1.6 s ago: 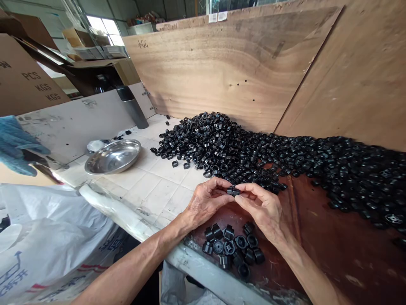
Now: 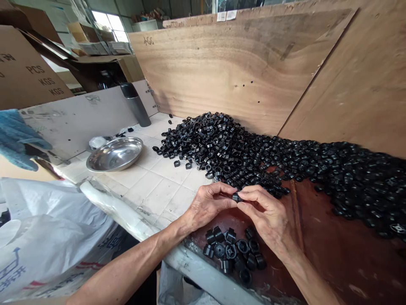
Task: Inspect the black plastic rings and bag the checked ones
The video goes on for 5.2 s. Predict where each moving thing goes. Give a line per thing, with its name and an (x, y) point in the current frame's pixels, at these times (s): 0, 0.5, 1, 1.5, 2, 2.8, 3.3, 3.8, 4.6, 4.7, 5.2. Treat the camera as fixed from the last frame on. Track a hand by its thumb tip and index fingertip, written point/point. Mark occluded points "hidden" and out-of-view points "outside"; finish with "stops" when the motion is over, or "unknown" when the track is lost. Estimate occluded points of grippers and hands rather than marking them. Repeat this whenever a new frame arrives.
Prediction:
black plastic ring: (237, 197) (238, 195) (238, 199) (235, 194) (238, 196) (239, 228) stops
left hand: (239, 202)/(238, 194) (241, 202)/(236, 193) (242, 205)/(239, 196) (239, 200)/(235, 192) (239, 202)/(238, 193) (226, 193)/(229, 184) (231, 200)/(236, 191) (236, 201)/(236, 192) (242, 203)/(238, 194) (241, 202)/(238, 193) (238, 202)/(237, 193)
right hand: (241, 201)/(239, 201) (243, 197)/(242, 187) (242, 198)/(244, 212) (239, 200)/(243, 210) (238, 198)/(238, 196) (235, 205)/(234, 205) (242, 197)/(239, 187) (240, 196)/(240, 193) (241, 198)/(239, 198) (241, 198)/(239, 197) (241, 197)/(241, 212)

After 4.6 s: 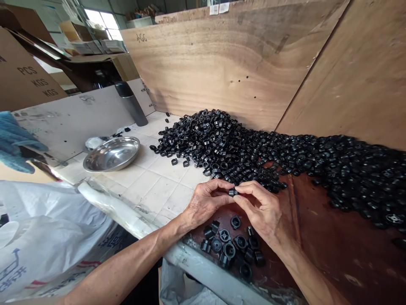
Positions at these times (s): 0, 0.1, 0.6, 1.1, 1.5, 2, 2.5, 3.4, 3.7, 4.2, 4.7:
black plastic ring: (232, 192) (232, 193) (232, 191) (233, 191) (233, 201) hidden hidden hidden hidden hidden hidden
left hand: (238, 198)/(234, 189) (237, 198)/(234, 189) (234, 197)/(233, 188) (236, 197)/(233, 187) (231, 202)/(241, 197) (225, 192)/(227, 182) (227, 199)/(230, 196) (235, 194)/(234, 186) stops
right hand: (237, 194)/(235, 193) (237, 194)/(235, 192) (237, 192)/(238, 207) (236, 194)/(238, 201) (236, 193)/(237, 201) (236, 198)/(232, 184) (240, 197)/(233, 198) (237, 195)/(238, 191) (238, 194)/(237, 189) (238, 192)/(236, 192) (238, 194)/(237, 187)

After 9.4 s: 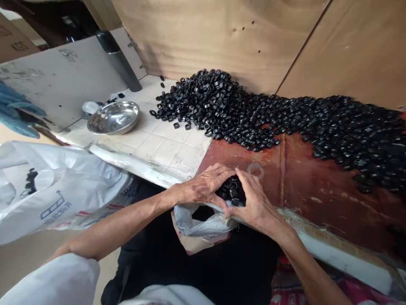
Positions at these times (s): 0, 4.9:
small white woven bag: (203, 225) (205, 236)
left hand: (230, 215)/(244, 175) (185, 208)/(181, 204)
right hand: (222, 215)/(236, 168) (193, 269)/(193, 265)

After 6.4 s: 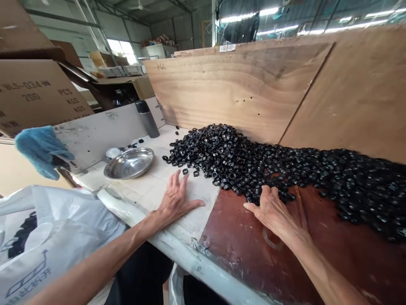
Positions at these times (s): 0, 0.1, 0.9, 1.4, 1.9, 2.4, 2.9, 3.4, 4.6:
black plastic ring: hidden hidden hidden hidden (238, 220) (235, 212) (235, 206) stops
left hand: (202, 204)/(189, 176) (210, 198)/(196, 166) (243, 224)/(230, 187) (236, 220)/(238, 208) (239, 225)/(244, 213) (237, 218)/(236, 208) (237, 211)/(233, 204) (239, 215)/(235, 202) (240, 215)/(237, 206)
right hand: (251, 202)/(261, 196) (249, 201)/(258, 191) (259, 212)/(259, 203) (251, 216)/(250, 219) (254, 218)/(252, 217) (247, 211)/(246, 204) (245, 211)/(244, 205) (243, 212)/(242, 208) (242, 209)/(240, 207)

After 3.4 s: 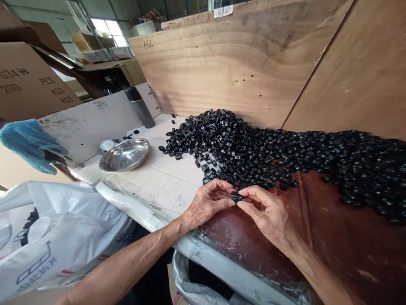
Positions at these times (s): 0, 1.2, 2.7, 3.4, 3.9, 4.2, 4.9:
black plastic ring: (236, 197) (235, 197) (235, 201) (235, 197) (234, 197) (234, 198) (221, 223)
left hand: (236, 204)/(233, 191) (237, 204)/(235, 194) (238, 207)/(238, 199) (236, 204)/(236, 196) (234, 202)/(234, 193) (235, 204)/(236, 197) (226, 228)/(226, 224)
right hand: (241, 201)/(240, 197) (240, 198)/(238, 195) (241, 196)/(241, 201) (241, 201)/(237, 199) (236, 206)/(242, 211) (240, 201)/(238, 202) (251, 194)/(255, 201)

